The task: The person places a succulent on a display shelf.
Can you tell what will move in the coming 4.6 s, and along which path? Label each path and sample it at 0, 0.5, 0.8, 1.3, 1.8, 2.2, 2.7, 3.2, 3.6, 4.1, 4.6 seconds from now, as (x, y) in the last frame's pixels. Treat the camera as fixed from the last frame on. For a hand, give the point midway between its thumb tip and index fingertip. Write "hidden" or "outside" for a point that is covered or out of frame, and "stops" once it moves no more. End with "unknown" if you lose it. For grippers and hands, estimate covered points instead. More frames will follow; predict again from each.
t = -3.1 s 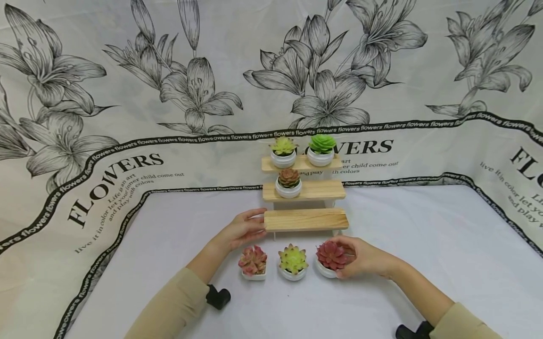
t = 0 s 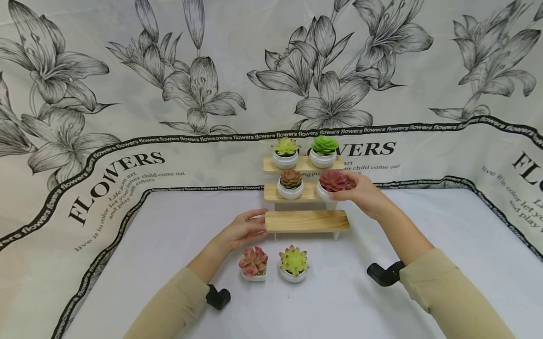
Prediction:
yellow-green succulent in round white pot: (294, 264) (294, 264) (294, 264) (294, 264) (294, 264) (294, 264) (294, 264) (294, 264) (293, 264) (293, 263) (294, 250)
right hand: (339, 185) (337, 181) (343, 182) (354, 194) (341, 224) (328, 243) (313, 256) (304, 259) (299, 264) (299, 264) (301, 247)

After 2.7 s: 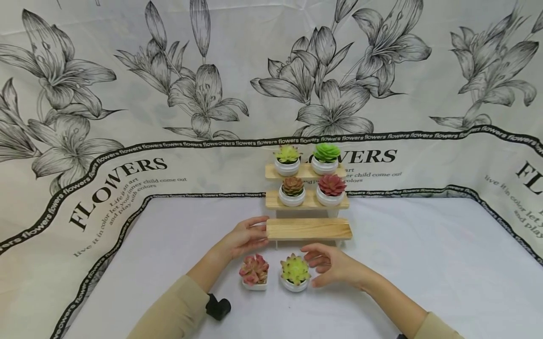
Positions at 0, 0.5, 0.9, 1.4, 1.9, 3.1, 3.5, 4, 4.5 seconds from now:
yellow-green succulent in round white pot: (294, 272) (294, 272) (295, 273) (294, 272) (295, 258) (293, 231) (291, 226) stops
right hand: (315, 264) (306, 267) (301, 272) (301, 272) (302, 255) (301, 228) (298, 223) (298, 220) (302, 222)

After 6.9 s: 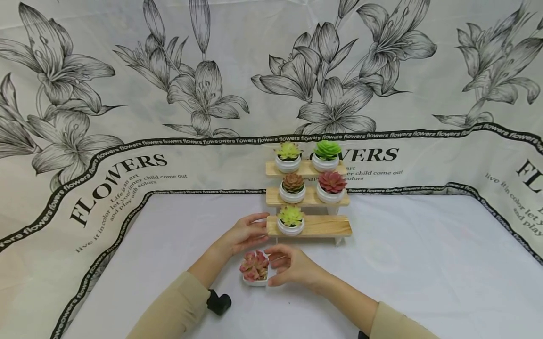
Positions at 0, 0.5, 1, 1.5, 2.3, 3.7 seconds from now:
pink succulent in angular white pot: (255, 268) (255, 268) (255, 268) (259, 268) (290, 266) hidden
right hand: (275, 265) (269, 269) (267, 269) (271, 270) (301, 265) unknown

